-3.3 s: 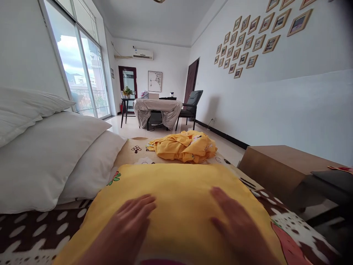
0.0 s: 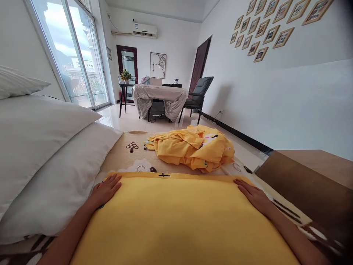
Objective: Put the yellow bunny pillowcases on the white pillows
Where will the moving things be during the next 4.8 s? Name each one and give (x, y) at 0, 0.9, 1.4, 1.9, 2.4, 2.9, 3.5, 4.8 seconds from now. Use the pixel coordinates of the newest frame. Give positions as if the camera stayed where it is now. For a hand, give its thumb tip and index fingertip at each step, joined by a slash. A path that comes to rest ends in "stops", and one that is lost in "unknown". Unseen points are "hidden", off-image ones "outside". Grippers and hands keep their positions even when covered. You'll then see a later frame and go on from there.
pillow in yellow bunny pillowcase: (174, 221) (174, 221) (174, 221) (174, 221) (175, 215) (175, 214) (175, 206) (175, 198)
left hand: (118, 183)/(120, 177) (138, 184)/(139, 183) (115, 181)/(111, 177) (113, 181)/(109, 180) (114, 184)/(116, 182) (108, 172)/(109, 174) (162, 168)/(159, 165) (172, 186)/(167, 187)
right hand: (238, 187)/(232, 182) (239, 186)/(233, 181) (240, 186)/(235, 182) (240, 186)/(235, 182) (240, 186)/(235, 182) (240, 185)/(235, 181) (205, 177)/(197, 174) (193, 183)/(191, 183)

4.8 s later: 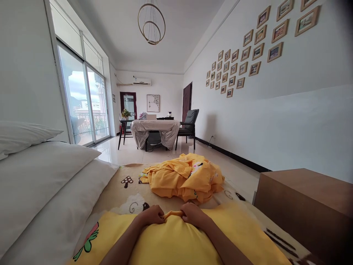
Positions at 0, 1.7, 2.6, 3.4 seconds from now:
pillow in yellow bunny pillowcase: (172, 241) (172, 244) (173, 249) (172, 259)
left hand: (163, 222)/(159, 225) (138, 225)/(134, 226) (105, 227)/(103, 230) (106, 219)/(100, 230)
right hand: (184, 217)/(183, 218) (197, 219)/(200, 217) (230, 214)/(233, 210) (231, 207)/(236, 213)

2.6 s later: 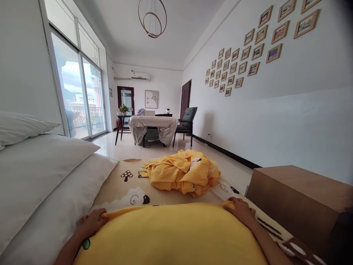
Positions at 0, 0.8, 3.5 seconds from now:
pillow in yellow bunny pillowcase: (172, 237) (170, 236) outside
right hand: (225, 206)/(228, 203) (227, 200)/(231, 205) (224, 207)/(221, 205)

